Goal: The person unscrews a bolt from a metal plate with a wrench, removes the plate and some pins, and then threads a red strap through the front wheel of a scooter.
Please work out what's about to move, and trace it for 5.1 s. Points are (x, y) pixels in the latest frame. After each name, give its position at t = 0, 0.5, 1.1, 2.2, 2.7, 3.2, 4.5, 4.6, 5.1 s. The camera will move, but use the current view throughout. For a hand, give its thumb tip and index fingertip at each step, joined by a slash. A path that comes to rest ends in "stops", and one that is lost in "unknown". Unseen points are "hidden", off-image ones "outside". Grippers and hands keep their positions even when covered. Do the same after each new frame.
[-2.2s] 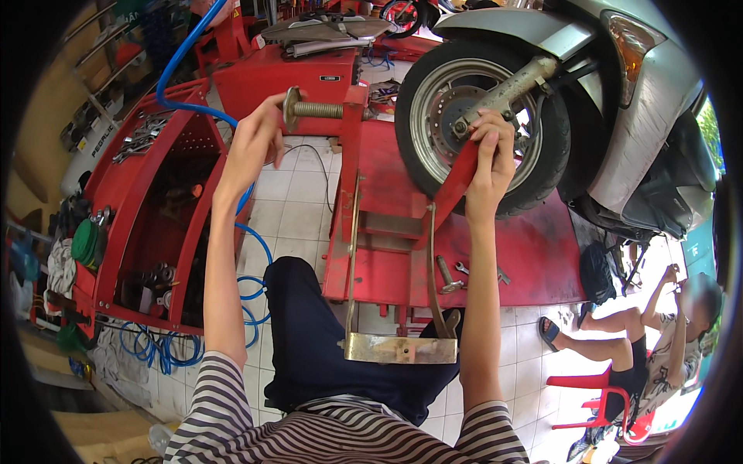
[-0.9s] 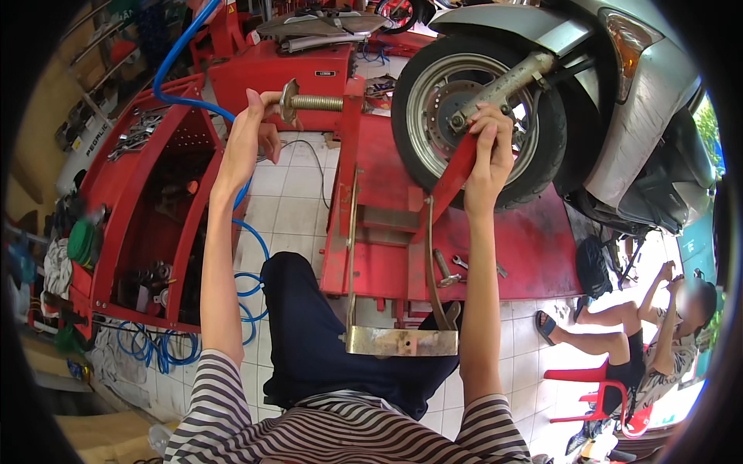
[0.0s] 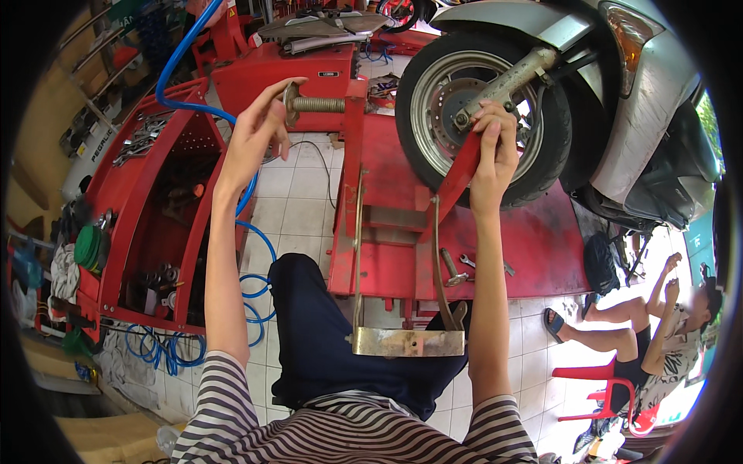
left hand: (292, 113)/(298, 83) (303, 126)/(302, 78) (299, 86)/(310, 84) (299, 87)/(305, 106) (308, 108)/(306, 84) (306, 98)/(306, 85) (298, 91)/(304, 99) (294, 84)/(304, 110) (296, 88)/(301, 103)

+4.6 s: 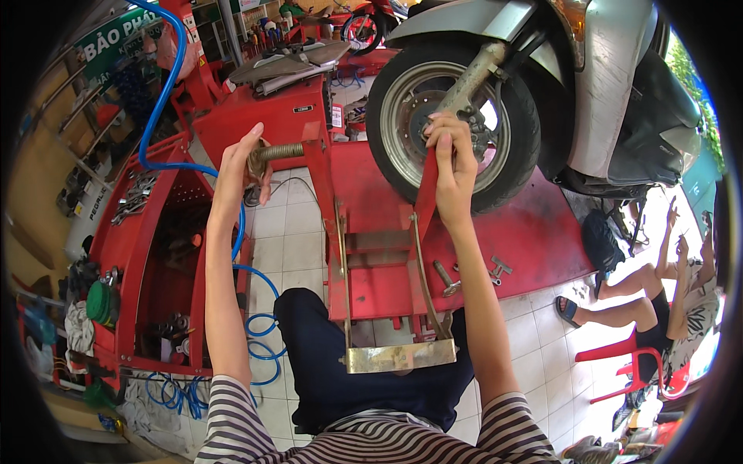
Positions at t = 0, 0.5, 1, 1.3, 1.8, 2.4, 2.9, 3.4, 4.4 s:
left hand: (259, 133)/(273, 155) (261, 138)/(269, 149) (271, 152)/(267, 133) (259, 127)/(267, 151) (254, 128)/(267, 152) (254, 126)/(265, 149) (260, 132)/(268, 150) (263, 133)/(272, 129) (249, 124)/(270, 149)

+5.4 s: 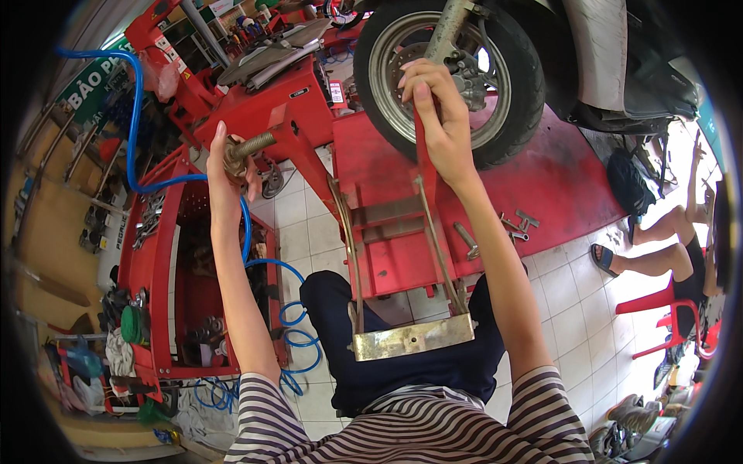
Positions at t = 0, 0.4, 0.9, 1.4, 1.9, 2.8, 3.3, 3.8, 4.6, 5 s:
red metal wheel stand: (384, 212) (387, 212) (387, 213) (389, 217) (405, 215) (404, 215) (397, 214) (372, 215) (395, 212) (377, 218)
left hand: (219, 131)/(248, 146) (232, 138)/(242, 135) (229, 144)/(236, 129) (245, 151)/(236, 130) (218, 135)/(233, 119) (213, 137)/(240, 139) (213, 140)/(233, 139) (233, 142)/(241, 135) (220, 128)/(241, 136) (218, 127)/(251, 138)

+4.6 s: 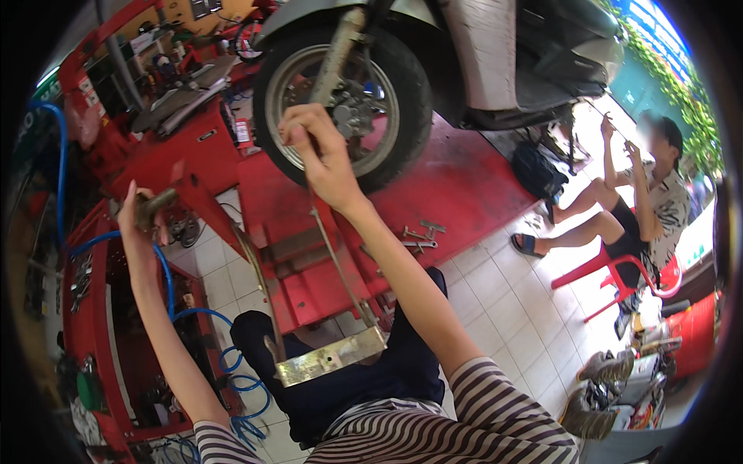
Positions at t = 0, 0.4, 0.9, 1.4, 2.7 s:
red metal wheel stand: (290, 248) (276, 256) stops
left hand: (131, 186)/(150, 191) (129, 185)/(159, 194) (140, 185)/(156, 203) (157, 203)/(150, 180) (147, 200)/(156, 203)

